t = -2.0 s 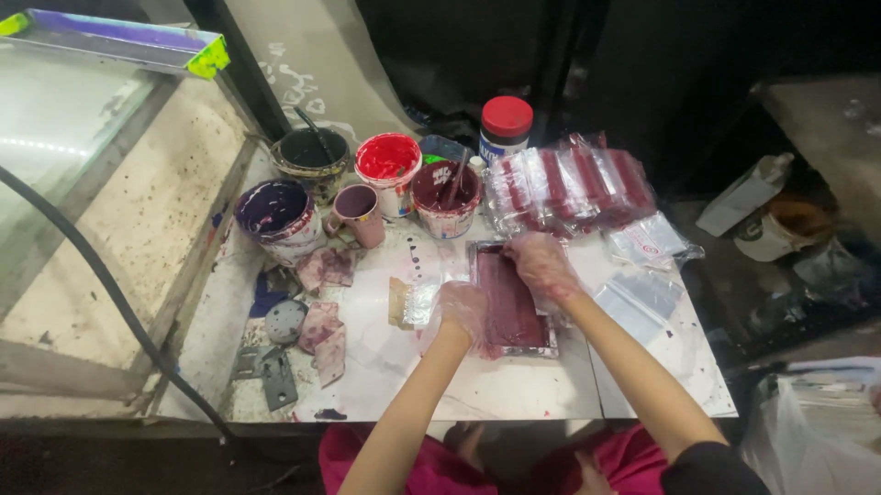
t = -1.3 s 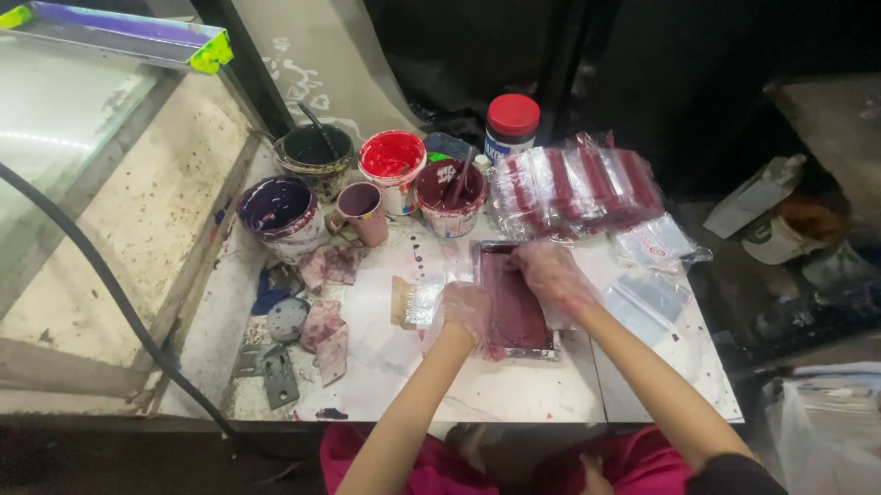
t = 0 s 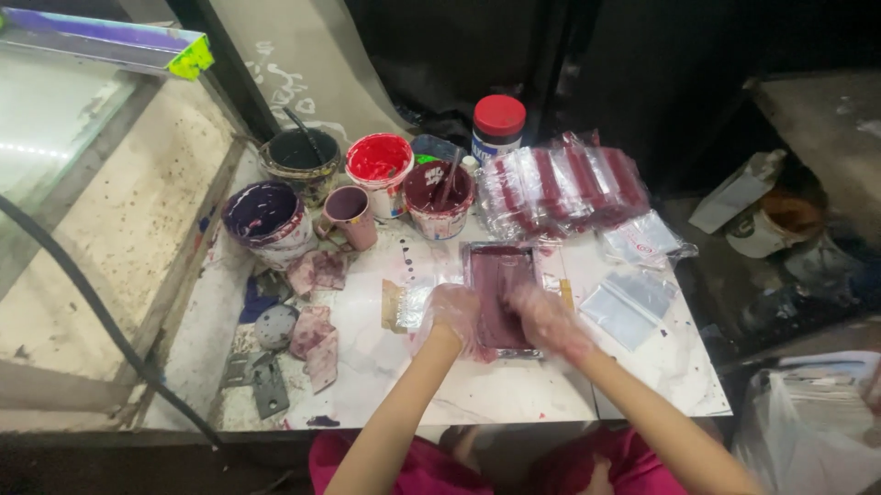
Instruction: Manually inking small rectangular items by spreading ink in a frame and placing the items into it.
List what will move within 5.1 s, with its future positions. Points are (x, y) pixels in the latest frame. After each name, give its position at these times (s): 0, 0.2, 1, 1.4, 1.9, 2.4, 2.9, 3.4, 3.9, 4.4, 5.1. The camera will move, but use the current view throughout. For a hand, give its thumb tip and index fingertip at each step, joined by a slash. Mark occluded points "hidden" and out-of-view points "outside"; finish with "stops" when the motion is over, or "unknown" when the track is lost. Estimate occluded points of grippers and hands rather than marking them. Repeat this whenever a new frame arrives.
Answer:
small ink-covered screen printing frame: (502, 300) (502, 300) (502, 300) (502, 300) (502, 300) (505, 294) (501, 286) (401, 296) (449, 297) stops
small orange squeegee: (509, 302) (513, 331) (503, 336) (508, 336) (508, 336) (508, 336) (497, 331) (399, 343) (446, 342) (449, 340) (457, 338)
left hand: (469, 312)/(472, 320) (469, 311)/(466, 315) (471, 318)/(467, 320) (493, 355)/(477, 340) (461, 319)/(453, 314) (476, 318)/(469, 310) (469, 318)/(456, 314) (369, 307)/(356, 328) (415, 314)/(408, 320) (414, 318)/(411, 319) (430, 331)/(408, 321)
right hand: (506, 314)/(506, 317) (517, 332)/(515, 336) (504, 349)/(503, 344) (565, 262)/(549, 259) (585, 281)/(557, 273) (581, 278)/(559, 271) (582, 279)/(559, 272) (592, 284)/(564, 272) (589, 285)/(564, 275) (587, 285)/(562, 275) (479, 341)/(478, 318)

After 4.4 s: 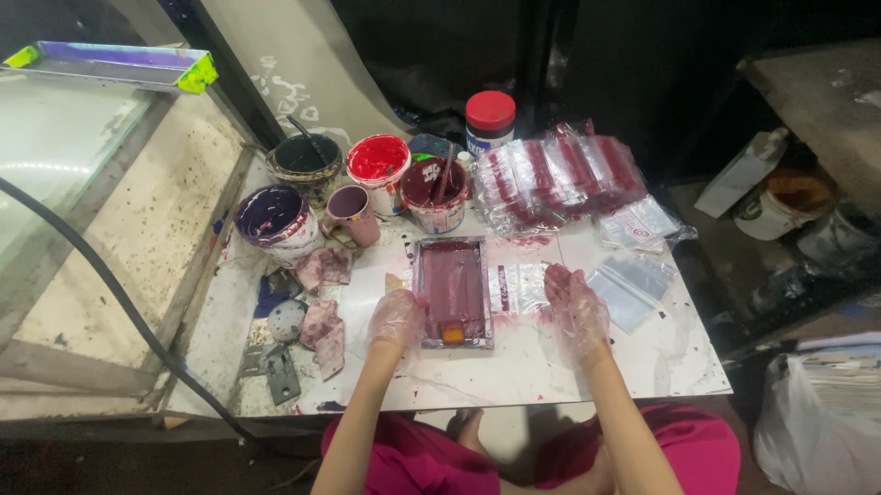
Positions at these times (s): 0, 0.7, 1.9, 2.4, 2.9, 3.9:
small orange squeegee: (453, 333) (456, 329) (472, 319) (452, 261) (465, 324) (455, 252)
left hand: (419, 313)/(417, 315) (432, 324)/(412, 315) (436, 350)/(415, 299) (444, 324)/(415, 296) (443, 345)/(409, 304) (404, 288)/(410, 290)
right hand: (583, 274)/(560, 266) (476, 330)/(475, 309) (485, 317)/(462, 326) (449, 267)/(450, 264) (475, 314)/(468, 307) (455, 261)/(462, 264)

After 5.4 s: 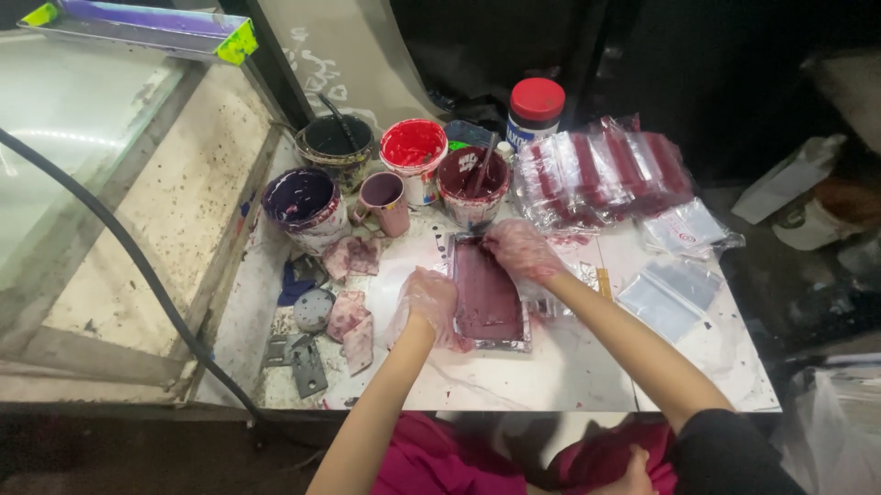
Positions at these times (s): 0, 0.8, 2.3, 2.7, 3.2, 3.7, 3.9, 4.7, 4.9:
small ink-covered screen printing frame: (489, 292) (489, 292) (489, 292) (489, 292) (489, 292) (485, 290) (483, 287) (451, 284) (403, 290)
small orange squeegee: (487, 246) (490, 249) (491, 247) (493, 330) (493, 333) (487, 332) (484, 331) (445, 324) (403, 337)
left hand: (479, 353)/(441, 287) (476, 355)/(440, 294) (442, 288)/(445, 293) (448, 298)/(449, 299) (458, 306)/(440, 315) (451, 294)/(436, 298) (457, 306)/(438, 294) (432, 308)/(416, 320) (386, 312)/(375, 328)
right hand: (483, 251)/(487, 253) (488, 256)/(494, 260) (490, 253)/(494, 262) (504, 332)/(495, 328) (615, 265)/(583, 258) (619, 279)/(594, 274) stops

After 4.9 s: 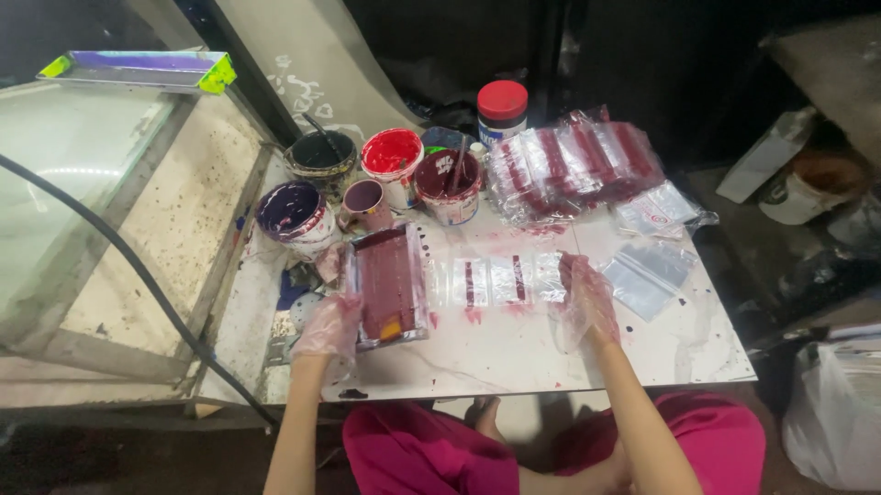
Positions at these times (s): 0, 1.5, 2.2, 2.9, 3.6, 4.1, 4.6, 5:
small ink-covered screen printing frame: (387, 285) (436, 284) (433, 284) stops
small orange squeegee: (390, 329) (440, 323) (438, 321) (436, 315) (426, 314) (445, 286) (435, 254) (436, 245)
left hand: (372, 306)/(365, 322) (401, 306)/(397, 309) (400, 309)/(390, 309) (415, 334)/(404, 295) (407, 343)/(400, 262) (405, 343)/(402, 278) (405, 341)/(400, 269) (406, 342)/(399, 270)
right hand: (584, 258)/(566, 255) (583, 258)/(565, 257) (573, 254)/(557, 252) (430, 321)/(433, 319) (443, 312)/(423, 322) (441, 286)/(438, 292) (436, 255)/(430, 253) (436, 248)/(435, 246)

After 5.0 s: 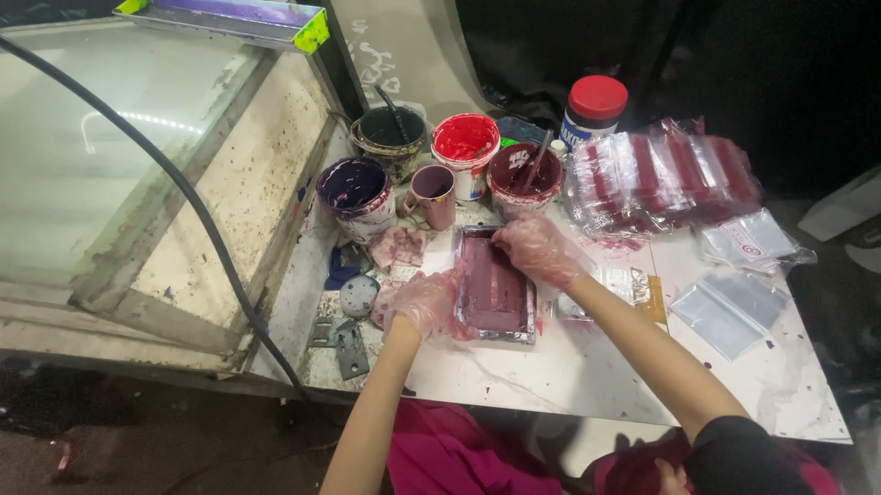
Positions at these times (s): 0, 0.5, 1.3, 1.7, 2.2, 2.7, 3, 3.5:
small orange squeegee: (497, 243) (495, 322) (498, 322) (495, 252) (498, 297) (495, 304) (497, 273) (495, 317)
right hand: (497, 247)/(496, 244) (505, 323)/(501, 321) (504, 327)/(501, 325) (497, 253)/(497, 253) (505, 299)/(501, 297) (508, 310)/(503, 310) (493, 276)/(502, 288) (496, 315)/(497, 320)

